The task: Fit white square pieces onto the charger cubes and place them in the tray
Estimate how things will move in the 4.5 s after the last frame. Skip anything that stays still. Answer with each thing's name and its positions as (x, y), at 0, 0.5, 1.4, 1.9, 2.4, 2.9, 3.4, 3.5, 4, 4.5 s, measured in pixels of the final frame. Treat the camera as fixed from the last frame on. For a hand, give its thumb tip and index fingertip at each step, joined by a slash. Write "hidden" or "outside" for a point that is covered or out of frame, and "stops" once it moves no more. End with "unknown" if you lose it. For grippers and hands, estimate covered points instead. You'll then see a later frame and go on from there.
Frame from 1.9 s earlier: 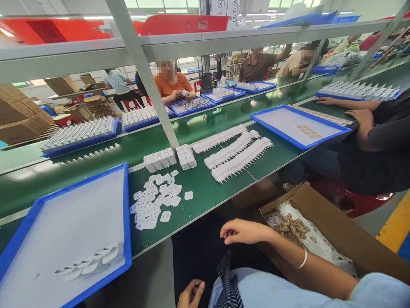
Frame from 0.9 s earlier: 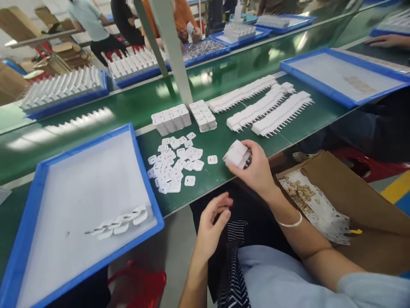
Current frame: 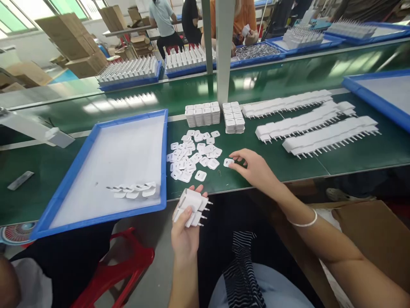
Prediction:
pair of white charger cubes: (191, 208) (194, 218) (214, 207) (224, 147) (228, 110) (228, 115) (228, 115) (229, 117) (231, 119) (232, 121)
white square cover piece: (229, 163) (229, 165) (216, 175) (225, 136) (234, 94) (248, 96) (239, 109) (241, 110) (241, 113) (241, 114)
left hand: (190, 204)/(190, 190) (198, 214)/(197, 200) (227, 210)/(222, 194) (238, 155)/(233, 144) (244, 117)/(237, 105) (239, 121)/(239, 102) (240, 122)/(243, 101) (240, 123)/(244, 103) (240, 124)/(246, 107) (241, 127)/(246, 108)
right hand: (229, 167)/(228, 164) (227, 169)/(227, 164) (213, 174)/(220, 172) (229, 134)/(226, 136) (241, 88)/(236, 94) (246, 90)/(244, 83) (248, 107)/(240, 99) (247, 108)/(238, 101) (245, 110)/(235, 109) (242, 115)/(251, 101)

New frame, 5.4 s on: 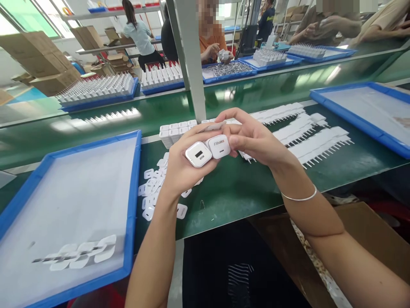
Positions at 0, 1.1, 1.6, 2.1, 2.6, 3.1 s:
pair of white charger cubes: (208, 151) (216, 159) (219, 162) stops
white square cover piece: (219, 146) (227, 161) (231, 164) stops
left hand: (228, 158)/(228, 138) (227, 172)/(230, 153) (226, 173)/(230, 158) (226, 172)/(229, 159) (227, 173)/(231, 158) (226, 172)/(226, 165)
right hand: (224, 149)/(221, 127) (216, 156)/(219, 156) (213, 158)/(215, 157) (212, 157)/(215, 160) (213, 158)/(215, 161) (212, 161)/(219, 153)

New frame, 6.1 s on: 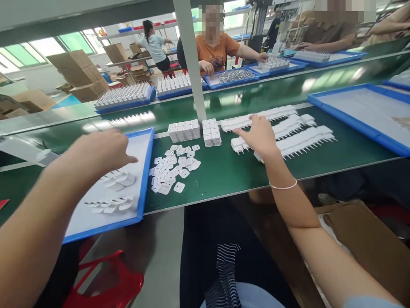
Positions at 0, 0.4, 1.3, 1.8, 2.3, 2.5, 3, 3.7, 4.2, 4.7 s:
pair of white charger cubes: (240, 145) (237, 145) (179, 208) (182, 216) (183, 210) (183, 212) (186, 211) (187, 213) stops
white square cover piece: hidden hidden hidden (188, 197) (197, 187) (196, 192) (199, 198) (193, 205) stops
left hand: (150, 150)/(139, 143) (203, 194)/(202, 181) (196, 216)/(190, 190) (195, 228)/(195, 203) (196, 217)/(193, 195) (195, 220)/(194, 199) (197, 213)/(195, 194) (195, 214)/(194, 196) (196, 214)/(196, 196) (197, 215)/(197, 197)
right hand: (235, 128)/(246, 121) (232, 149)/(246, 139) (206, 203)/(200, 193) (191, 202)/(197, 206) (201, 187)/(200, 189) (201, 192)/(197, 187) (203, 197)/(201, 193) (197, 209)/(196, 202) stops

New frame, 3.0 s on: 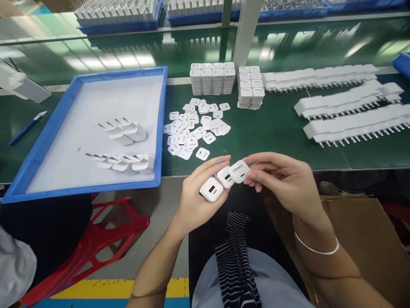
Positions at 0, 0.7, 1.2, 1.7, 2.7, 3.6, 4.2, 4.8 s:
white square cover piece: (240, 171) (230, 179) (231, 179) (232, 179) (231, 178) (228, 179) (225, 180) (220, 173)
left hand: (229, 187)/(234, 165) (226, 188)/(235, 167) (226, 187)/(235, 168) (228, 188)/(237, 169) (230, 187)/(239, 168) (230, 188)/(236, 170) (222, 185)/(229, 170) (229, 190)/(215, 154)
right hand: (246, 171)/(243, 165) (235, 184)/(237, 175) (234, 185)/(235, 175) (235, 185)/(237, 176) (235, 183)/(237, 177) (230, 183)/(243, 169) (221, 167)/(222, 170) (236, 179)/(236, 171)

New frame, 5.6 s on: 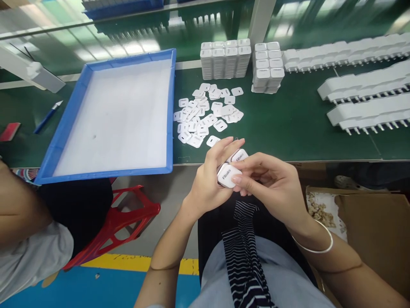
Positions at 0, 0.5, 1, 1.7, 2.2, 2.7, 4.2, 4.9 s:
pair of white charger cubes: (233, 169) (233, 169) (234, 170) (232, 173) (237, 178) (238, 178) (244, 168) (242, 170)
white square cover piece: (239, 158) (239, 160) (242, 162) (241, 166) (246, 171) (247, 171) (252, 159) (249, 160)
white square cover piece: (229, 175) (229, 175) (226, 175) (223, 180) (229, 185) (229, 184) (236, 177) (235, 179)
left hand: (249, 182)/(233, 139) (248, 181)/(224, 139) (249, 181)/(221, 139) (250, 182)/(242, 163) (248, 181)/(256, 179) (249, 181)/(259, 183) (259, 179)/(249, 157) (267, 184)/(241, 163)
right hand: (231, 178)/(232, 171) (229, 178)/(242, 166) (233, 176)/(250, 164) (243, 175)/(256, 166) (248, 164)/(254, 163) (244, 163)/(253, 163) (241, 186)/(255, 152) (239, 187)/(254, 153)

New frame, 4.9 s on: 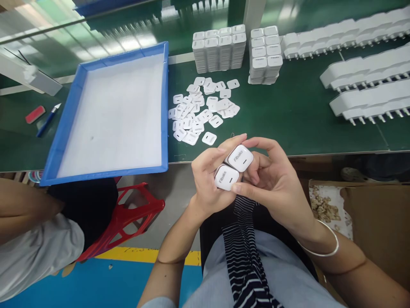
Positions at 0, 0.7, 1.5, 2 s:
left hand: (259, 182)/(230, 162) (250, 179)/(237, 177) (258, 183)/(216, 163) (262, 185)/(229, 160)
right hand: (232, 185)/(246, 151) (226, 175)/(242, 151) (230, 181)/(240, 148) (250, 165)/(255, 161)

